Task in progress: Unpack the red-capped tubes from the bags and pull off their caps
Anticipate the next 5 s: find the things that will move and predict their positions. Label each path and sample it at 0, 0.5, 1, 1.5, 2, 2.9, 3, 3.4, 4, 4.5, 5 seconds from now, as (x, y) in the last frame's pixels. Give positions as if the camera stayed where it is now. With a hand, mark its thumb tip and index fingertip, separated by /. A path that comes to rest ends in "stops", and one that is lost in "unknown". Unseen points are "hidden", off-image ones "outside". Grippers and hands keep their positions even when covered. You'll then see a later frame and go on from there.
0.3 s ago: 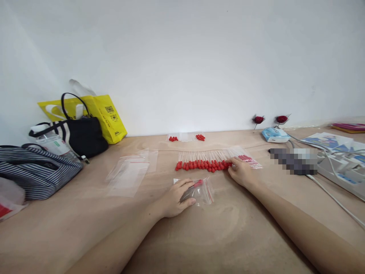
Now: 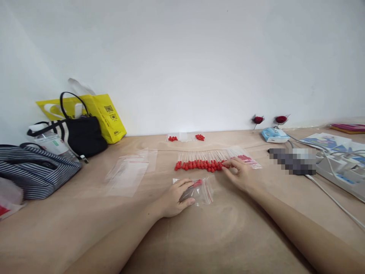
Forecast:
clear zip bag: (196, 193) (196, 194) (196, 192) (197, 190) (193, 192) (133, 170) (131, 172) (128, 175) (124, 179) stops
red-capped tube: (195, 185) (195, 185) (196, 186) (206, 183) (227, 156) (226, 161) (226, 161) (226, 161) (226, 161) hidden hidden
clear zip bag: (244, 158) (244, 158) (244, 158) (244, 158) (244, 158) (240, 157) (240, 157) (239, 157) (243, 138) (195, 200) (196, 192)
left hand: (194, 201)/(197, 183) (194, 202)/(198, 185) (194, 201)/(197, 184) (194, 202)/(195, 183) (184, 186)/(183, 181) (120, 168)/(118, 166) (120, 168)/(116, 165) (140, 166)/(139, 160) (185, 186)/(188, 175) (186, 201)/(191, 185) (193, 198)/(197, 184)
right hand: (225, 169)/(222, 168) (205, 186)/(204, 184) (203, 191)/(201, 183) (214, 183)/(215, 182) (229, 160)/(231, 159) unknown

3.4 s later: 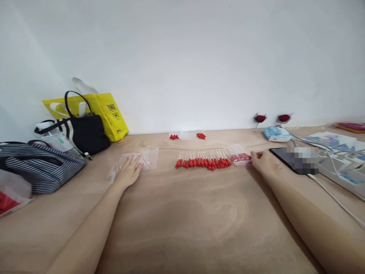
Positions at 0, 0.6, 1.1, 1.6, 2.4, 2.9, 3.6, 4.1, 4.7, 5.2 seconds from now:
clear zip bag: (240, 155) (243, 137) (194, 196) (195, 189) (194, 193) (194, 193) (193, 194) (194, 194) (193, 194) (195, 189)
left hand: (141, 163)/(141, 157) (185, 183)/(188, 172) (186, 197)/(191, 182) (193, 194)/(197, 182) (203, 181)/(206, 186) (200, 183)/(204, 186) (200, 182)/(203, 186) (200, 184)/(200, 190) (199, 184)/(201, 189) (196, 201)/(199, 179)
right hand: (251, 153)/(254, 157) (245, 146)/(247, 148) (201, 195)/(202, 186) (208, 187)/(210, 176) (209, 189)/(208, 176) (213, 189)/(203, 183) (206, 187)/(206, 189) (205, 188)/(208, 193) (206, 193)/(210, 195) (211, 189)/(207, 192)

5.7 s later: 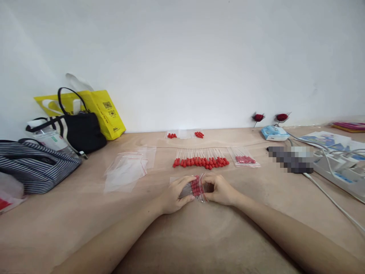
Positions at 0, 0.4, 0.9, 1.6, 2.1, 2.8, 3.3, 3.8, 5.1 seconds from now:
bunch of red-capped tubes: hidden hidden (196, 194) (210, 189) (229, 168) (185, 170) (171, 160) stops
left hand: (193, 197)/(197, 179) (193, 199)/(198, 180) (193, 200)/(198, 180) (193, 200)/(197, 181) (192, 200)/(196, 182) (189, 164)/(186, 165) (177, 158)/(171, 156) (173, 157)/(169, 158) (190, 194)/(194, 181)
right hand: (201, 197)/(200, 191) (205, 198)/(204, 190) (206, 200)/(207, 193) (217, 194)/(215, 187) (232, 169)/(232, 166) (207, 189)/(200, 183) (211, 182)/(208, 183) (208, 183)/(207, 185) (199, 194)/(197, 183)

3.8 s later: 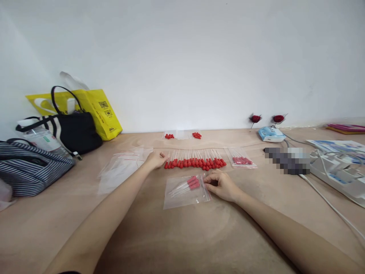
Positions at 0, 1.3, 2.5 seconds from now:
bunch of red-capped tubes: (187, 186) (191, 188) (207, 182)
left hand: (170, 158)/(166, 160) (187, 196)/(191, 183) (184, 197)/(187, 181)
right hand: (205, 185)/(204, 187) (195, 196)/(194, 185) (212, 186)/(208, 179)

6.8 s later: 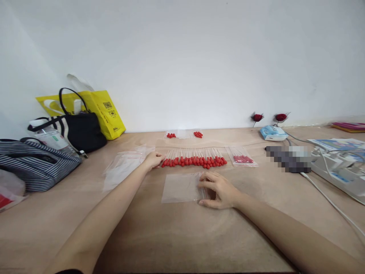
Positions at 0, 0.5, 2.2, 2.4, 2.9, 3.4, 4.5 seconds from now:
clear zip bag: (184, 187) (181, 200) (120, 173) (120, 174) (117, 176) stops
clear zip bag: (243, 157) (243, 157) (247, 150) (244, 143) (194, 191) (194, 194) (189, 196)
left hand: (168, 156)/(163, 159) (185, 187)/(184, 177) (139, 165)/(141, 159) (141, 164)/(144, 159) (185, 195)/(192, 181) (197, 198)/(203, 183) (199, 184)/(204, 190)
right hand: (202, 205)/(198, 189) (202, 213)/(195, 201) (260, 145)/(261, 149) (258, 140)/(256, 144) (198, 177)/(200, 182) (204, 191)/(206, 179) (206, 193)/(203, 194)

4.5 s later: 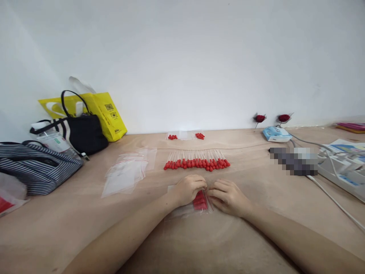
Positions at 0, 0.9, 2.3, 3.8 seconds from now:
clear zip bag: (193, 200) (193, 200) (197, 199) (201, 199)
bunch of red-capped tubes: hidden hidden (198, 194) (212, 184)
left hand: (203, 187)/(207, 193) (202, 186)/(207, 193) (202, 220)/(203, 187) (196, 213)/(201, 189)
right hand: (211, 197)/(207, 198) (210, 197)/(210, 200) (219, 194)/(211, 199) (215, 184)/(215, 181)

